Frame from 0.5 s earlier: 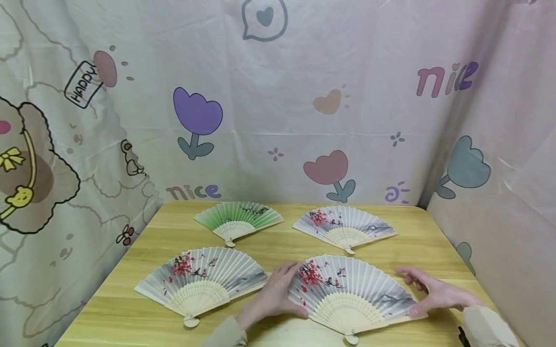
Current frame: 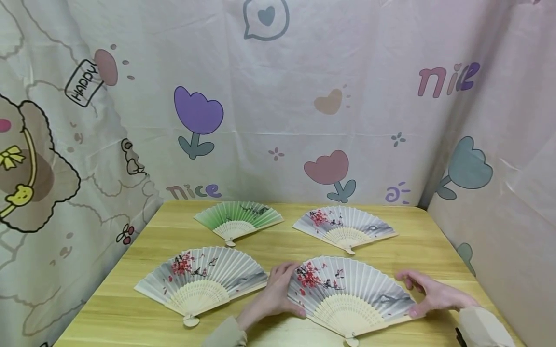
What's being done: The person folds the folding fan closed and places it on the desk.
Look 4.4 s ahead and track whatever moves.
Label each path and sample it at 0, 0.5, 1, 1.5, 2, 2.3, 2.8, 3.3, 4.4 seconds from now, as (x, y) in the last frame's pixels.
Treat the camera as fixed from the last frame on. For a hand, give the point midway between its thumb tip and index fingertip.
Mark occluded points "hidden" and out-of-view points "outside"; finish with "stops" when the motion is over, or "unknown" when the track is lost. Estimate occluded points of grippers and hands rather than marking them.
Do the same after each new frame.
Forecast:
white folding fan with red blossoms: (348, 295) (347, 294) (349, 287) (349, 280) (346, 272) (346, 267) (344, 256) (343, 245) (335, 232)
left hand: (298, 293) (298, 292) (296, 288) (293, 281) (289, 275) (285, 270) (280, 261) (280, 256) (285, 258)

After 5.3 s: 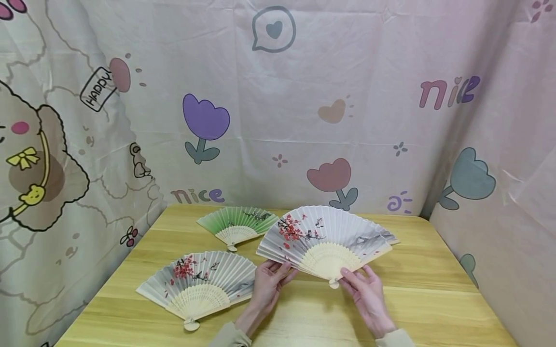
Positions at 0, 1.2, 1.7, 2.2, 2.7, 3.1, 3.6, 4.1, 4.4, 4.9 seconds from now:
white folding fan with red blossoms: (328, 243) (325, 247) (325, 251) (322, 254) (321, 256) stops
right hand: (342, 269) (338, 273) (339, 277) (339, 278) (339, 278) (338, 279) stops

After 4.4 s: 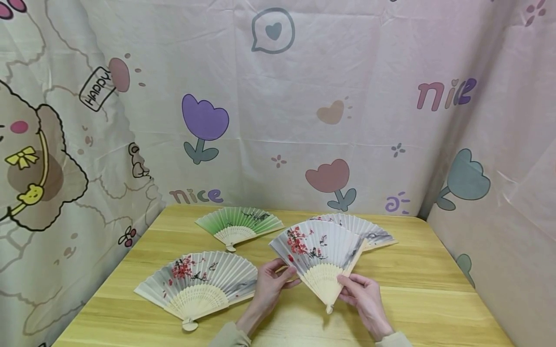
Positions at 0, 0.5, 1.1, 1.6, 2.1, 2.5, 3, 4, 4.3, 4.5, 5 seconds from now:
white folding fan with red blossoms: (320, 258) (319, 259) (318, 261) (317, 263) (318, 265) (318, 265) (314, 263) (311, 264) stops
right hand: (335, 281) (333, 281) (331, 282) (329, 283) (329, 285) (330, 285) (324, 290) (320, 297) (320, 298) stops

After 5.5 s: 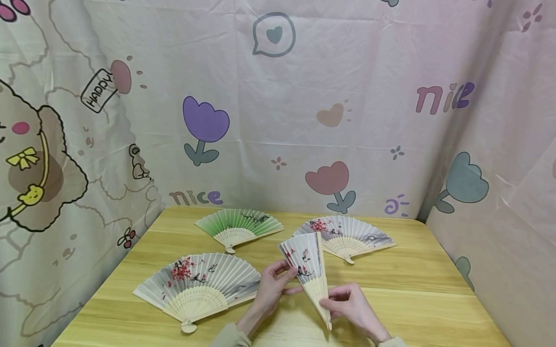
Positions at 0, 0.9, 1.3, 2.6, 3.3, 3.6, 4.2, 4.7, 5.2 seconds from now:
white folding fan with red blossoms: (309, 272) (308, 275) (308, 276) (308, 283) (308, 283) (308, 284) (308, 286) (309, 287) (311, 290)
right hand: (317, 306) (315, 310) (315, 310) (313, 317) stops

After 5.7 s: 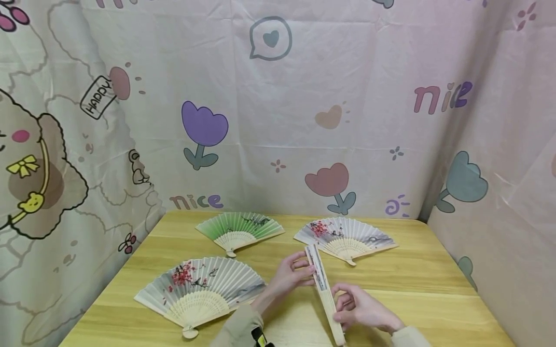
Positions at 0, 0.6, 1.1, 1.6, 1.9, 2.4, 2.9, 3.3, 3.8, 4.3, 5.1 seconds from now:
white folding fan with red blossoms: (324, 291) (350, 293) (359, 300) stops
left hand: (310, 265) (338, 266) (347, 280) (343, 284) (341, 285) (340, 287) (337, 281) (333, 273) (329, 266) (330, 263) (333, 261)
right hand: (328, 315) (353, 314) (366, 320) (364, 319) (364, 319) (361, 314) (359, 283) (363, 270) (361, 264) (358, 257) (355, 254)

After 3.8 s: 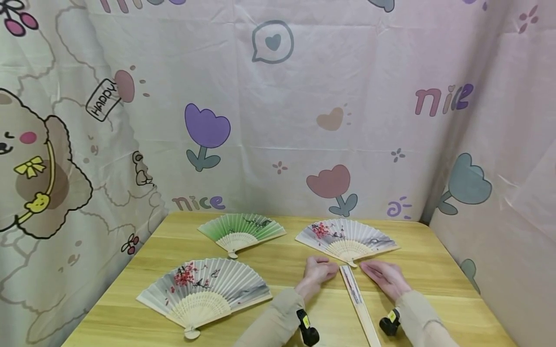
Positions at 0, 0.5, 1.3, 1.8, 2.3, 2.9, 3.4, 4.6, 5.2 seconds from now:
white folding fan with red blossoms: (347, 239) (347, 239) (347, 240) (342, 239) (338, 236) (333, 232) (331, 228) (325, 228) (321, 229)
left hand: (330, 267) (331, 264) (335, 262) (334, 259) (327, 252) (321, 248) (317, 246) (309, 247) (305, 251)
right hand: (362, 265) (360, 259) (357, 256) (354, 256) (350, 256) (346, 252) (345, 251) (337, 255) (333, 259)

